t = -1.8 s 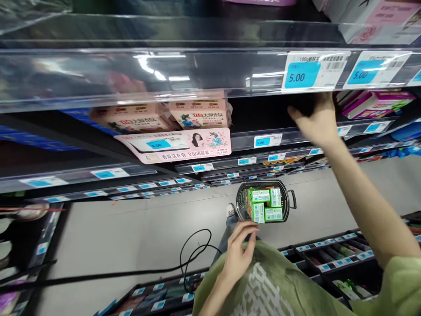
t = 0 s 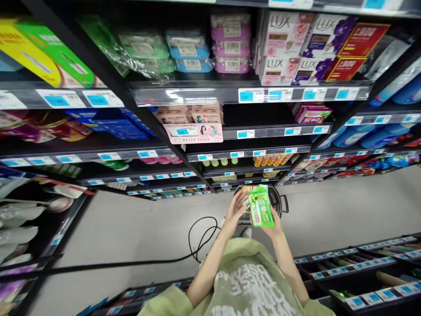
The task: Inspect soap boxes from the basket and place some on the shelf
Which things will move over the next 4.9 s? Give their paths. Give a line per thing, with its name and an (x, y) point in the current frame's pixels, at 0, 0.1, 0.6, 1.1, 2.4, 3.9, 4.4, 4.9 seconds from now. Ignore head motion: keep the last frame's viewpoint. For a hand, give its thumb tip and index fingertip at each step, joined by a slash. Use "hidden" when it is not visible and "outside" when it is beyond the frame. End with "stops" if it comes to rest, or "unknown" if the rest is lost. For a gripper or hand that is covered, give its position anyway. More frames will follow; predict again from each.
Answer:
green soap pack: (262, 212) (262, 220) (264, 214) (278, 225) (265, 227) (268, 228) (265, 229) (262, 223)
left hand: (245, 205)/(243, 190) (249, 209)/(250, 195) (246, 213)/(241, 211) (259, 218)/(252, 220) (249, 210)/(244, 214) (252, 217)/(251, 209) (249, 215)/(245, 218) (244, 210)/(242, 214)
right hand: (267, 206)/(253, 207) (268, 210)/(252, 213) (276, 215)/(269, 210) (295, 219)/(284, 221) (284, 218)/(280, 218) (284, 218)/(274, 220) (284, 218)/(273, 224) (281, 217)/(275, 225)

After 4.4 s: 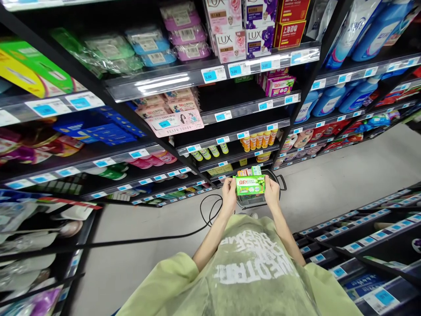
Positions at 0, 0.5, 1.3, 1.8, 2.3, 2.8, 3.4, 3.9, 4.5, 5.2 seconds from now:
left hand: (234, 178)/(234, 184) (231, 176)/(232, 182) (231, 175)/(231, 182) (233, 177)/(232, 184) (232, 178)/(231, 183) (233, 178)/(233, 179) (238, 177)/(235, 177) (248, 189)/(240, 173) (238, 180)/(236, 175) (238, 180)/(237, 175)
right hand: (266, 175)/(260, 185) (264, 176)/(262, 186) (265, 178)/(268, 190) (266, 179)/(268, 192) (265, 179)/(266, 192) (265, 180)/(267, 192) (265, 178)/(262, 184) (262, 182)/(265, 174) (261, 178)/(257, 176) (262, 178)/(259, 177)

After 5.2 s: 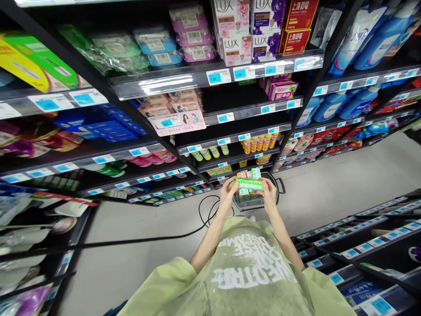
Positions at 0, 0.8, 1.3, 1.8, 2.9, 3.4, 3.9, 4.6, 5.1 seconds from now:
green soap pack: (249, 184) (242, 182) (254, 197) (242, 183) (242, 182) (237, 179) (246, 181) (249, 186) (244, 185)
left hand: (238, 183)/(237, 177) (237, 181)/(235, 179) (255, 199)/(252, 192) (246, 188)/(241, 179) (245, 186)/(239, 178) (243, 183)/(237, 178) (243, 188)/(249, 186) (241, 185)/(241, 183) (242, 189)/(235, 186)
right hand: (262, 181)/(259, 180) (252, 185)/(250, 187) (255, 183)/(259, 178) (258, 183)/(258, 182) (257, 181)/(257, 182) (249, 183)/(252, 175) (256, 181)/(253, 178) (255, 180)/(252, 177) (242, 188)/(252, 176)

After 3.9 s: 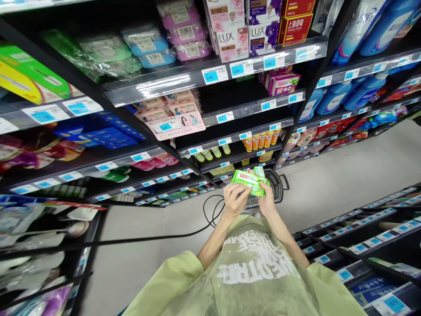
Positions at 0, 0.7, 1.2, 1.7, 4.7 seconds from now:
green soap pack: (250, 183) (253, 188) (248, 187) (242, 178) hidden
left hand: (247, 190)/(253, 189) (244, 187)/(245, 185) (247, 191)/(238, 187) (242, 184)/(239, 175) (228, 180)/(232, 181)
right hand: (260, 182)/(257, 179) (259, 182)/(256, 178) (246, 190)/(255, 176) (239, 182)/(248, 166) (259, 168)/(267, 166)

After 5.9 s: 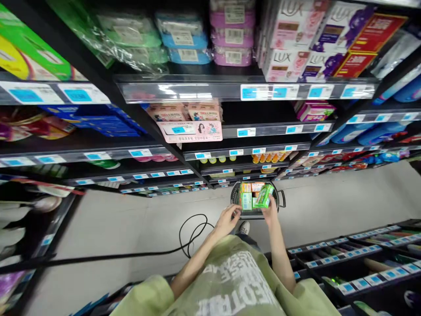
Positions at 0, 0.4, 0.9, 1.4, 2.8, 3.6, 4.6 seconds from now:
green soap pack: (264, 196) (261, 224) (275, 225) (266, 222) stops
left hand: (239, 213)/(243, 210) (252, 216)/(250, 207) (270, 243)/(264, 220) (262, 238)/(250, 211) (255, 234)/(249, 213) (248, 222)/(244, 209) (251, 223)/(246, 207)
right hand: (267, 195)/(262, 194) (268, 218)/(260, 215) (275, 229)/(282, 212) (274, 230)/(276, 210) (288, 224)/(282, 212) stops

